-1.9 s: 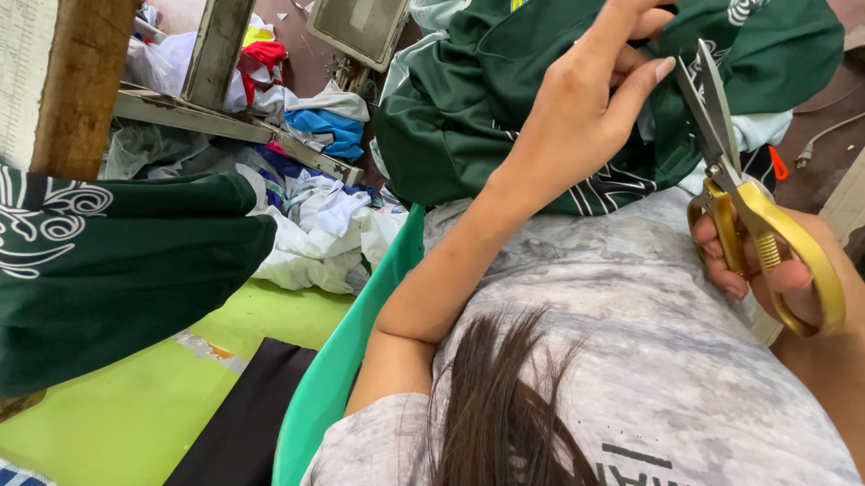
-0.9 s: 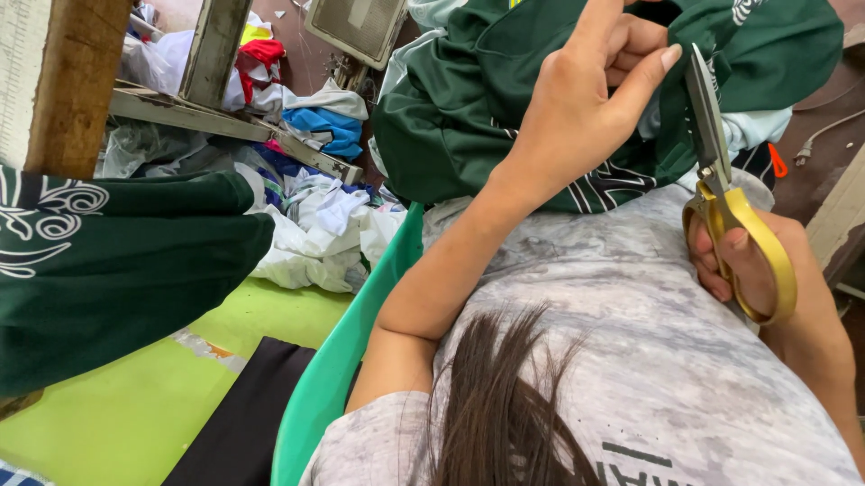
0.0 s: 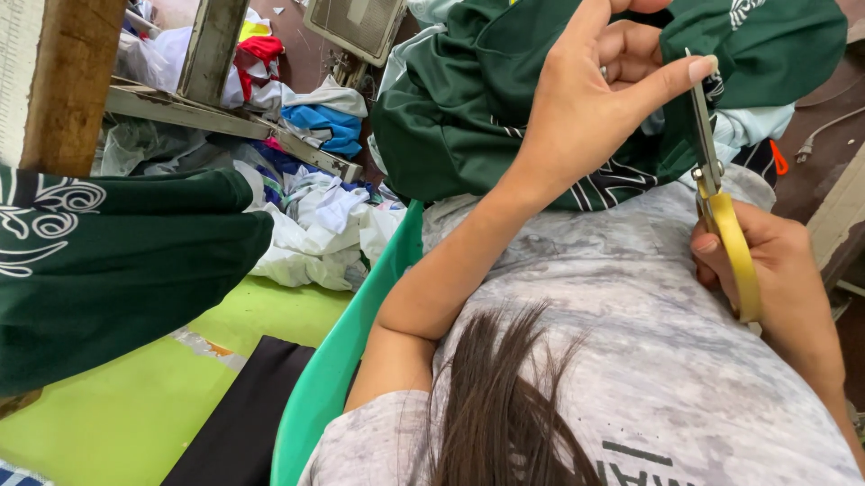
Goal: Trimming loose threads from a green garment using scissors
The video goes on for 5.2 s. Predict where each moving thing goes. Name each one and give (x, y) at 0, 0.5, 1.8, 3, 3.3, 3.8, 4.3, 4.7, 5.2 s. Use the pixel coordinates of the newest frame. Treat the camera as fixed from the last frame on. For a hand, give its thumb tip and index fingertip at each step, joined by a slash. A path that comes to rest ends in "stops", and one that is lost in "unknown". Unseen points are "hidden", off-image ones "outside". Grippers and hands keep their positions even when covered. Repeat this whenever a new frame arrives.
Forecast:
gold-handled scissors: (711, 182) (712, 183) (730, 185) (719, 185) (718, 184) (799, 173) (844, 63) (843, 55) (837, 62)
left hand: (705, 67)/(662, 14) (712, 65)/(669, 17) (687, 63)/(688, 9) (681, 60)/(668, 41) (678, 61)/(674, 34) (667, 59)/(660, 19) (695, 72)/(696, 19) (696, 61)/(703, 66) (696, 65)/(722, 64)
right hand: (697, 230)/(708, 263) (685, 227)/(725, 261) (736, 231)/(722, 267) (722, 228)/(709, 259) (712, 225)/(720, 272) (834, 240)/(749, 229) (738, 66)/(805, 61) (730, 53)/(788, 53) (732, 58)/(789, 65)

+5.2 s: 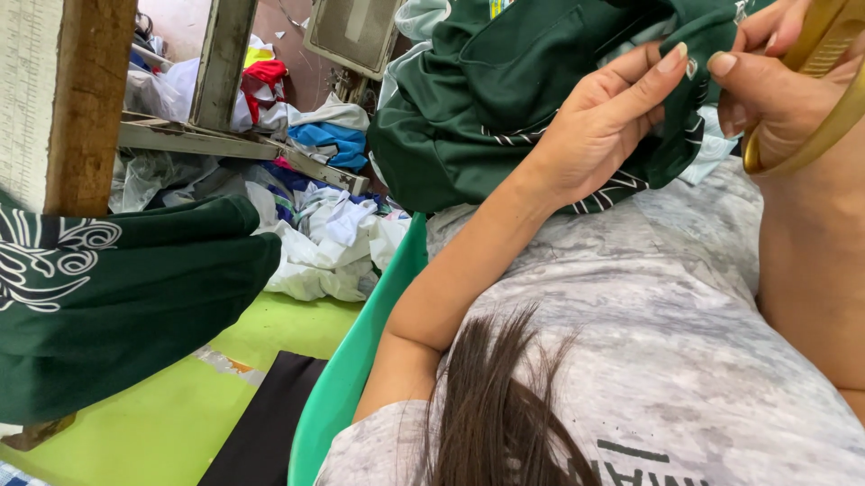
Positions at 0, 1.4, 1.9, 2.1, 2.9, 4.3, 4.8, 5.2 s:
gold-handled scissors: (824, 47) (816, 60) (800, 55) (791, 62) (857, 154) (840, 69) (780, 55) (803, 53)
dark green jersey with white print: (547, 92) (546, 89) (548, 83) (550, 80) (560, 80) (588, 53) (578, 47) (572, 44)
left hand: (676, 63)/(701, 61) (672, 103)/(630, 105) (672, 123)/(647, 133) (671, 121)/(664, 125) (700, 111)/(695, 91) (681, 150)/(688, 126) (671, 62)/(640, 76) (631, 21)/(651, 39)
right hand: (718, 51)/(776, 54) (707, 42)/(765, 46) (678, 86)/(755, 85) (677, 94)/(750, 103) (735, 88)/(840, 71) (702, 118)/(771, 118) (658, 122)/(726, 115) (658, 117)/(733, 114)

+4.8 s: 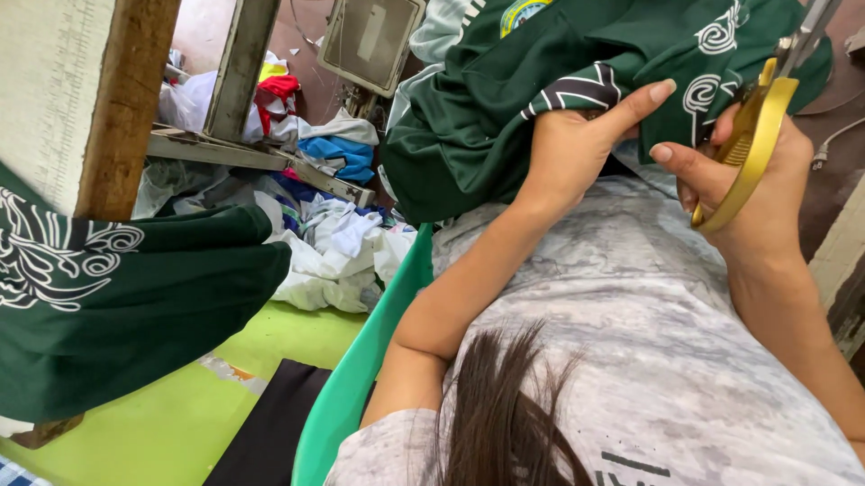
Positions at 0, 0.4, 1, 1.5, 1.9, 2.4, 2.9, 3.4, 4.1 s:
gold-handled scissors: (770, 88) (792, 86) (806, 89) (800, 88) (812, 87) (736, 195) (720, 186) (723, 190) (725, 175)
dark green jersey with white print: (581, 74) (575, 71) (567, 69) (571, 70) (570, 70) (553, 86) (549, 98) (557, 98) (557, 103)
left hand: (668, 92)/(639, 103) (631, 53)/(649, 70) (697, 82)/(660, 95) (681, 100)/(646, 117) (675, 98)/(642, 87) (662, 45)/(640, 21) (667, 61)/(639, 38) (672, 81)/(668, 95) (683, 100)/(674, 120)
right hand: (656, 146)/(721, 141) (657, 141)/(727, 140) (680, 124)/(745, 127) (686, 115)/(743, 122) (717, 106)/(741, 125) (765, 253)/(711, 246) (714, 226)/(706, 243) (710, 227)/(720, 255) (765, 209)/(683, 218)

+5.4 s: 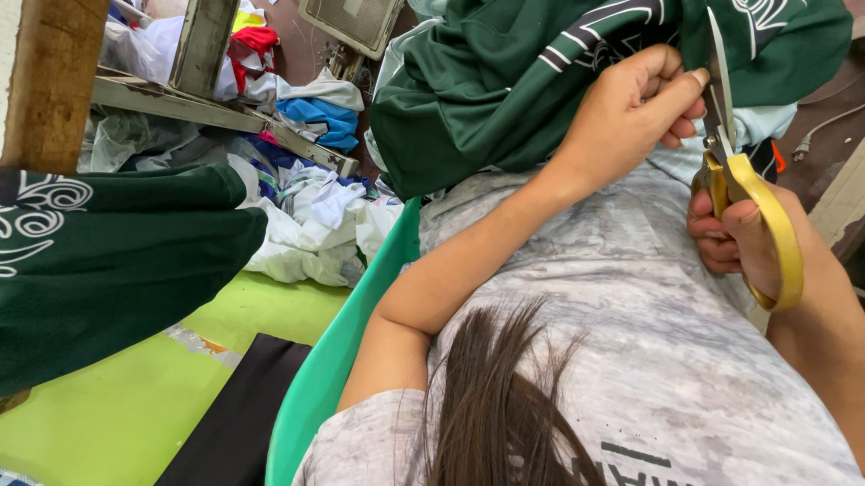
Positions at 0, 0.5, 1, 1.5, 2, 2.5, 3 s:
gold-handled scissors: (724, 155) (730, 154) (853, 161) (840, 72) (836, 71) (835, 126) (757, 191)
dark green jersey with white print: (568, 70) (569, 69) (585, 58) (572, 60) (569, 73) stops
left hand: (704, 77)/(682, 104) (707, 75)/(682, 103) (720, 50)/(699, 23) (731, 42)/(702, 46) (694, 50)/(710, 58) (697, 61)/(697, 67) (699, 62)/(693, 78)
right hand: (740, 208)/(699, 211) (778, 216)/(696, 214) (847, 76)/(807, 66) (783, 12)/(798, 50) (715, 53)/(732, 63) (841, 180)/(771, 182) (772, 232)/(728, 255)

